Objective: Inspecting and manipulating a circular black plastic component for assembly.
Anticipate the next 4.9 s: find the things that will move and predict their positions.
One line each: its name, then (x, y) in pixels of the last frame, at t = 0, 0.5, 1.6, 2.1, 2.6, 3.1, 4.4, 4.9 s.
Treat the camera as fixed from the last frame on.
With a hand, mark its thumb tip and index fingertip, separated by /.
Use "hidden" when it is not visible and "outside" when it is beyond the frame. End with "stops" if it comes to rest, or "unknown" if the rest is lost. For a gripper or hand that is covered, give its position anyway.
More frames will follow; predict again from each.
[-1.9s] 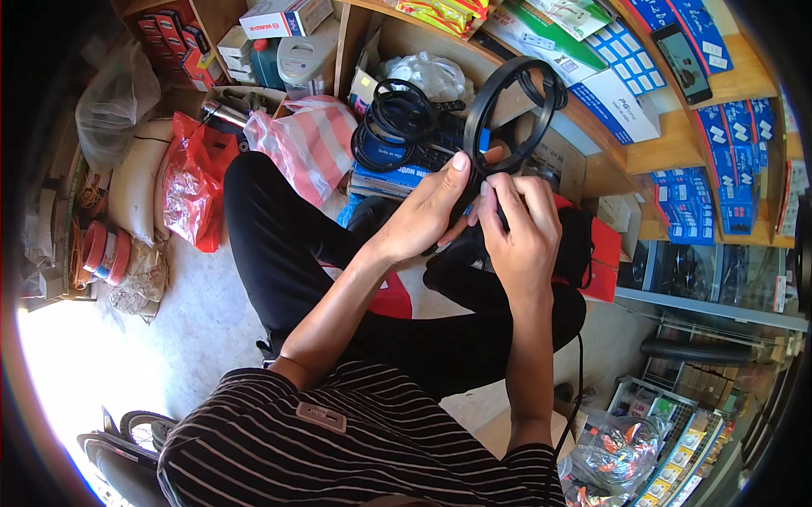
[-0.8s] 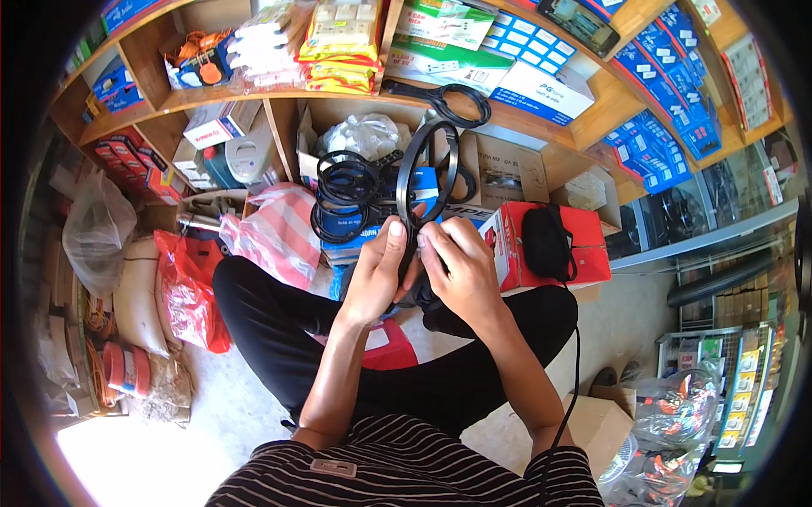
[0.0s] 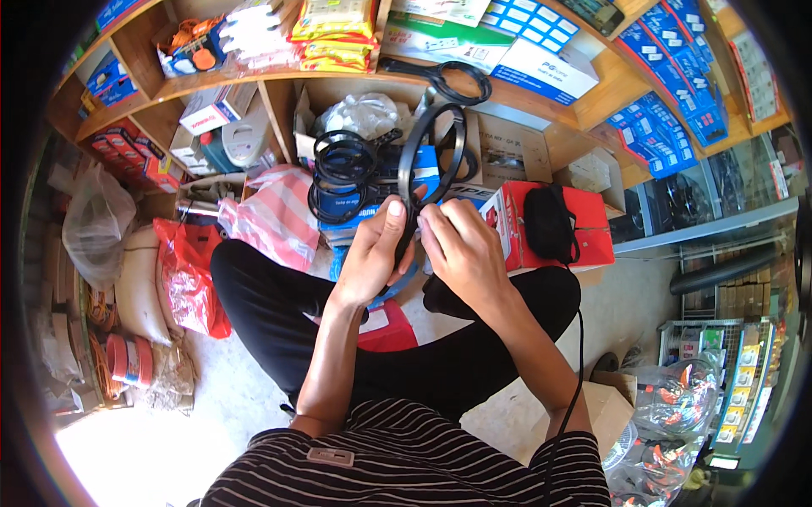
black plastic ring wrench: (414, 203) (411, 203) (422, 199) (409, 203) (425, 206) (393, 203) (411, 202) (404, 199)
black cloth: (441, 281) (445, 260) (419, 283) (422, 284) (415, 301) (419, 304) (416, 290) (429, 289)
left hand: (395, 202)/(426, 197) (390, 205)/(422, 197) (406, 225)/(422, 194) (397, 217)/(424, 201) (408, 227)/(427, 199) (357, 201)/(410, 186) (380, 198)/(434, 214) (382, 197)/(425, 217)
right hand: (426, 225)/(427, 214) (423, 222)/(432, 214) (420, 227)/(424, 220) (417, 239)/(419, 230) (423, 234)/(416, 234) (461, 237)/(443, 226) (415, 238)/(414, 228) (410, 238)/(413, 226)

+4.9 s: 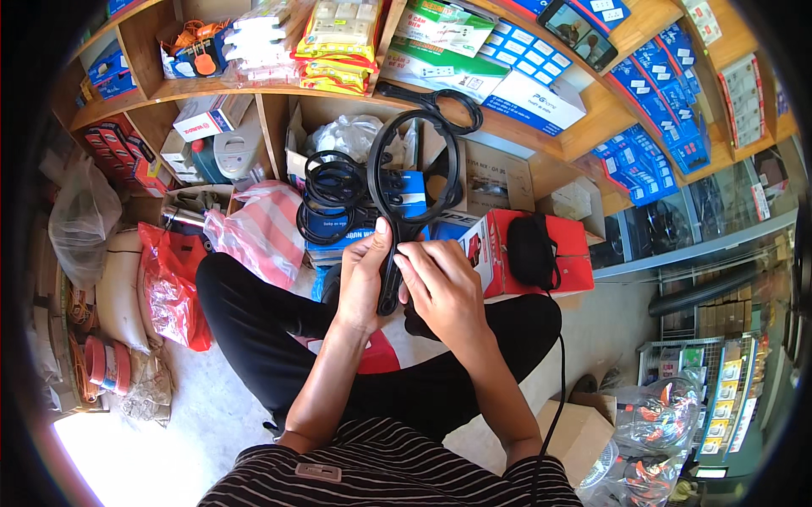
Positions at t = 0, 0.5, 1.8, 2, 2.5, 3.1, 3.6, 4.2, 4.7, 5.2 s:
black plastic ring wrench: (400, 222) (412, 226) (403, 219) (402, 219) (400, 219) (406, 221) (388, 223) (385, 230) (370, 221) (365, 214)
black cloth: (421, 311) (427, 303) (425, 289) (426, 291) (426, 277) (427, 292) (421, 292) (415, 299) (424, 293) (433, 273)
left hand: (378, 219)/(418, 240) (394, 221)/(420, 245) (387, 223)/(412, 250) (385, 222)/(412, 250) (385, 227)/(413, 246) (371, 219)/(412, 232) (333, 208)/(404, 222) (404, 256)/(403, 221) (407, 246)/(387, 213) (404, 237)/(382, 210)
right hand: (404, 260)/(408, 249) (413, 263)/(421, 251) (410, 261)/(415, 247) (408, 259)/(415, 247) (406, 250)/(414, 238) (439, 239)/(442, 229) (441, 251)/(446, 239) (427, 266)/(434, 248) (413, 295)/(417, 278) (412, 279)/(413, 243)

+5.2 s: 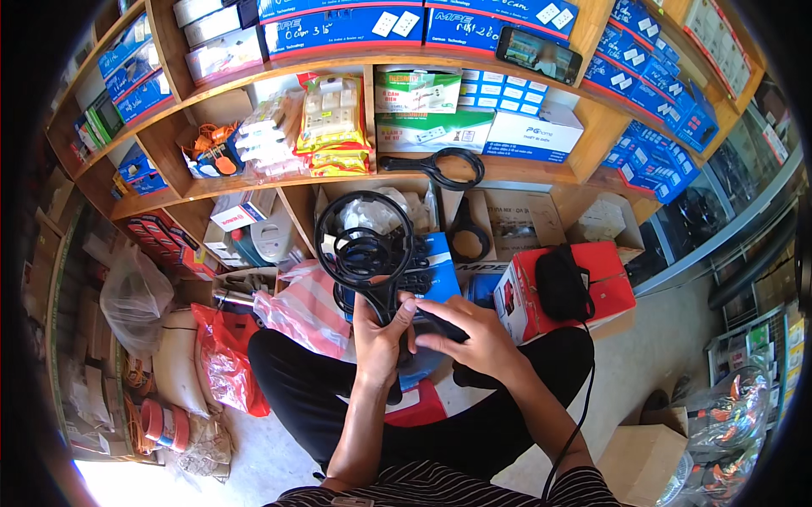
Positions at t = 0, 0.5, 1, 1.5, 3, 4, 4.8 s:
black plastic ring wrench: (376, 286) (414, 268) (453, 322) (458, 322) (433, 307) (434, 308) (443, 313)
black cloth: (444, 330) (463, 350) (480, 349) (476, 346) (471, 318) (468, 311) (477, 326)
left hand: (412, 301)/(392, 280) (421, 278)/(414, 248) (453, 343)/(464, 304) (337, 325)/(433, 290) (405, 306)/(442, 275) (431, 328)/(434, 266) (439, 342)/(436, 282)
right hand: (426, 337)/(422, 305) (456, 321)/(451, 317) (504, 296)/(490, 295) (467, 287)/(463, 288) (455, 299)/(461, 285) (449, 294)/(457, 287) (454, 313)/(461, 297)

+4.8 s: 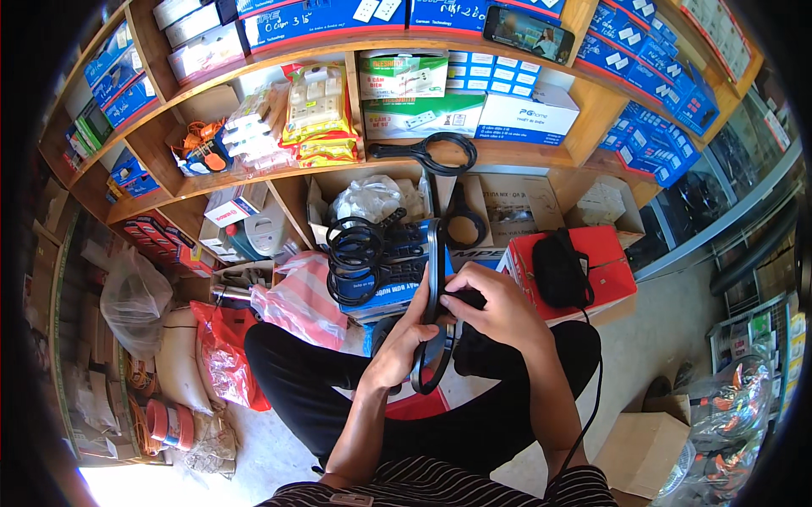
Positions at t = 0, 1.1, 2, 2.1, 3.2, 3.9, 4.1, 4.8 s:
black plastic ring wrench: (434, 304) (430, 306) (426, 298) (426, 298) (431, 309) (417, 325) (403, 327) (418, 279)
black cloth: (469, 317) (460, 317) (455, 320) (455, 320) (475, 322) (460, 338) (451, 332) (468, 303)
left hand: (430, 334)/(428, 272) (430, 328)/(429, 274) (425, 314)/(429, 277) (426, 314)/(428, 277) (426, 311)/(441, 281) (415, 335)/(427, 290) (399, 341)/(411, 290) (389, 281)/(419, 250)
right hand: (446, 304)/(453, 287) (439, 298)/(443, 241) (437, 292)/(438, 271) (437, 292)/(438, 272) (453, 286)/(446, 275) (441, 324)/(433, 286) (427, 326)/(422, 271) (453, 270)/(444, 252)

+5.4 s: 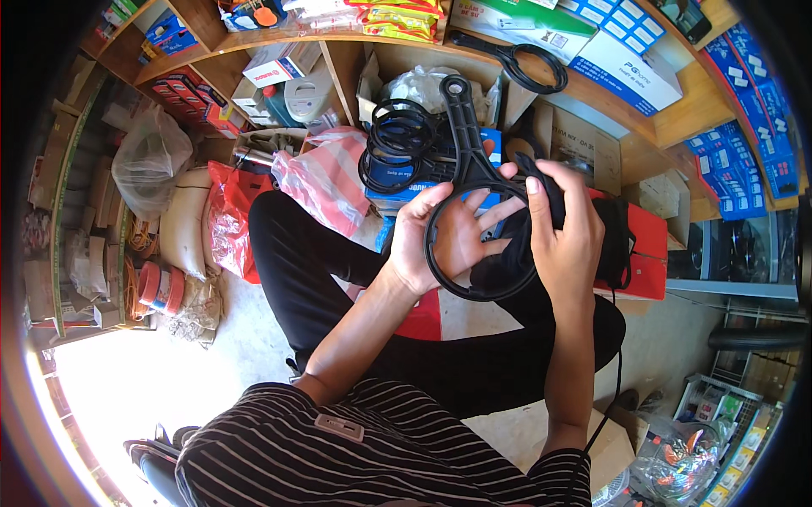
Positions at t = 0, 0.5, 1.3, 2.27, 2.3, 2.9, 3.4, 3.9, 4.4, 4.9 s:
black plastic ring wrench: (476, 180) (482, 203) (475, 196) (477, 194) (477, 194) (487, 206) (483, 202) (476, 205) (467, 200) (463, 207)
black cloth: (513, 241) (520, 235) (515, 223) (511, 223) (511, 223) (518, 228) (521, 223) (503, 230) (505, 242) (520, 227)
left hand: (444, 183)/(488, 148) (466, 197)/(502, 172) (474, 201)/(488, 195) (471, 199)/(484, 189) (471, 200)/(484, 189) (481, 212)/(492, 210) (482, 212)/(494, 202) (479, 222)/(485, 209) (469, 208)/(472, 214) (445, 182)/(469, 185)
right hand: (535, 183)/(543, 163) (506, 211)/(515, 202) (505, 205)/(511, 190) (496, 208)/(507, 197) (497, 208)/(508, 196) (505, 207)/(515, 192) (505, 216)/(517, 203) (493, 221)/(506, 213) (480, 212)/(495, 181) (502, 206)/(508, 198)

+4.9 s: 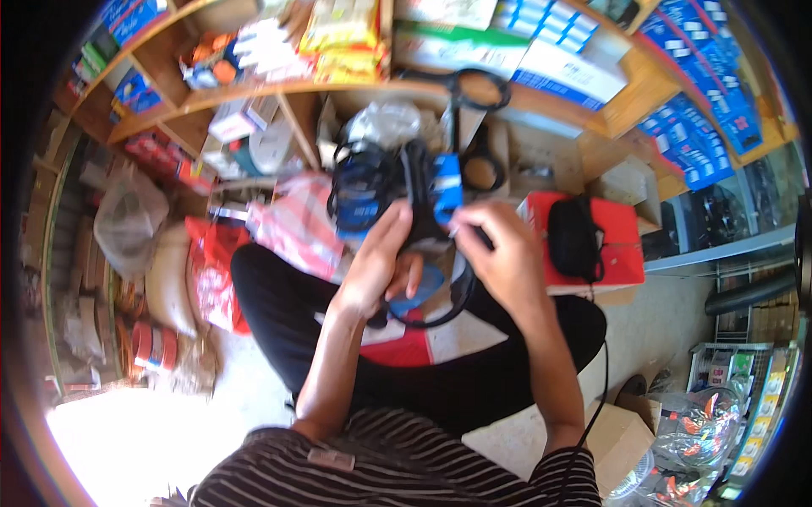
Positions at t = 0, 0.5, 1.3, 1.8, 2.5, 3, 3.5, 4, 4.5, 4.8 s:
black plastic ring wrench: (426, 233) (438, 235) (447, 228) (415, 240) (409, 237) (417, 244) (428, 237) (420, 233) (416, 231) (426, 239)
black cloth: (482, 243) (473, 249) (488, 238) (468, 252) (461, 246) (465, 254) (468, 254) (470, 258) (472, 252) (467, 269)
left hand: (407, 212)/(430, 211) (421, 215)/(448, 216) (426, 209)/(455, 222) (433, 226)/(435, 238) (423, 217)/(430, 237) (395, 205)/(433, 227) (422, 220)/(439, 220) (400, 210)/(425, 220) (379, 198)/(427, 209) (392, 204)/(439, 217)
right hand: (463, 226)/(467, 218) (457, 225)/(463, 214) (464, 222)/(473, 214) (451, 253)/(452, 223) (444, 244)/(454, 227) (448, 247)/(455, 236) (449, 245)/(452, 231) (447, 244)/(454, 233) (448, 235)/(456, 224) (444, 238)/(446, 225)

